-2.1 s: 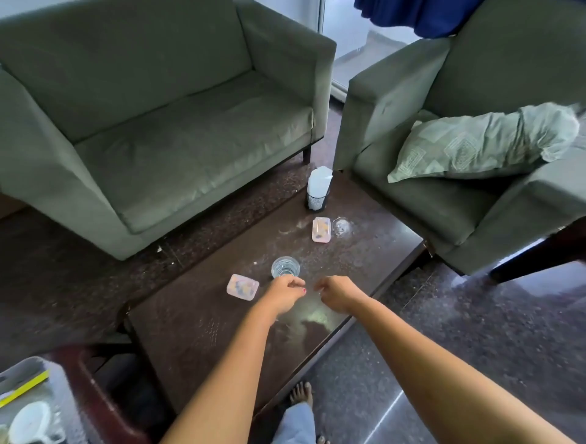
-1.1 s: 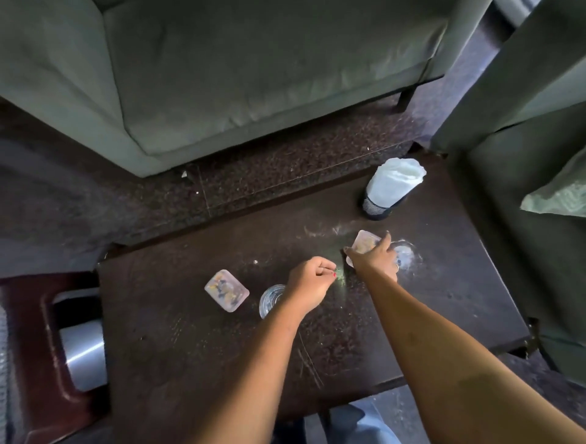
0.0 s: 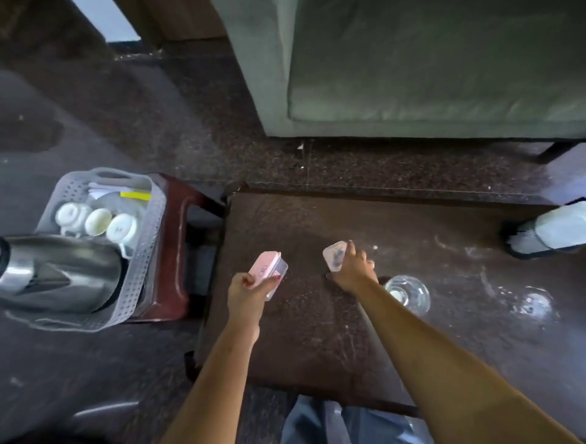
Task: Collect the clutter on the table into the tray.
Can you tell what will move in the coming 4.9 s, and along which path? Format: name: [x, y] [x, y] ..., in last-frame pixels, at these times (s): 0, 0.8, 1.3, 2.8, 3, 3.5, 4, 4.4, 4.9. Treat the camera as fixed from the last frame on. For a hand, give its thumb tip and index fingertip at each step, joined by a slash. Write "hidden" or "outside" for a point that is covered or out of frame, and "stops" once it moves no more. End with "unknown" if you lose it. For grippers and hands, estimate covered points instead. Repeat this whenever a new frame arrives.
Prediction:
small plastic box with pink lid: [268, 273] [222, 277] [161, 290] outside outside [17, 183] [95, 187] [101, 189] [107, 195]
small plastic box with pink lid: [336, 256] [285, 268] [241, 279] [97, 215] [113, 206] [132, 190] [143, 202] [145, 206] [147, 207]
left hand: [277, 277]/[257, 282] [230, 293]/[202, 302] [163, 342]/[130, 284] outside outside outside [69, 201]/[83, 171] [78, 199]/[87, 167] [82, 203]/[93, 181]
right hand: [327, 274]/[352, 243] [267, 299]/[293, 247] [204, 329]/[234, 262] [77, 226]/[84, 206] [93, 211]/[98, 191] [117, 184]/[122, 175] [134, 189]/[144, 180] [137, 195]/[145, 185] [130, 197]/[141, 187]

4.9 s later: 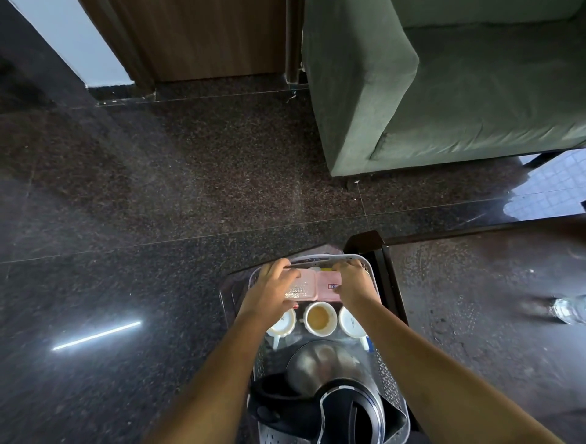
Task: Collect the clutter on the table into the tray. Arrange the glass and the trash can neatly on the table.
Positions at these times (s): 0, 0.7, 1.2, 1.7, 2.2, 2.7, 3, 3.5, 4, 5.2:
small plastic box with pink lid: [300, 285] [289, 288] [289, 287] [281, 284] [281, 284] [281, 284] [281, 284] [281, 284] [281, 284] hidden
small plastic box with pink lid: [330, 286] [341, 285] [342, 285] [337, 288] [337, 288] [337, 288] [337, 288] [337, 288] [337, 288] hidden
left hand: [297, 303]/[296, 274] [278, 298]/[292, 275] [267, 300]/[282, 281] [353, 324]/[359, 306] outside unknown
right hand: [338, 281]/[333, 267] [312, 288]/[302, 287] [321, 290]/[306, 275] [441, 340]/[433, 308] outside outside outside outside outside outside

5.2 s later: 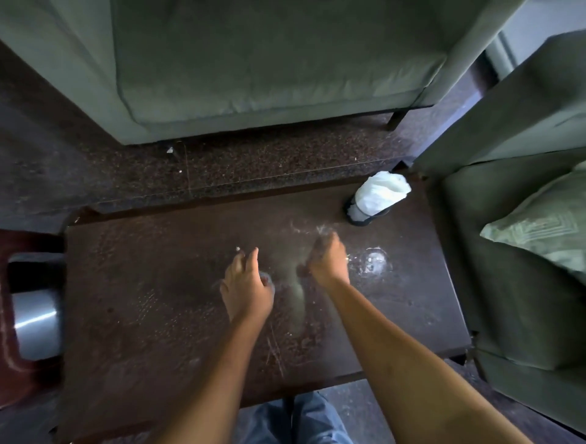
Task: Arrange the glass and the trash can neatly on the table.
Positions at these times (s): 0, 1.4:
small black trash can with white liner: [375, 198] [364, 194]
left hand: [263, 277]/[253, 246] [269, 255]/[253, 217]
right hand: [314, 262]/[326, 236] [343, 217]/[404, 178]

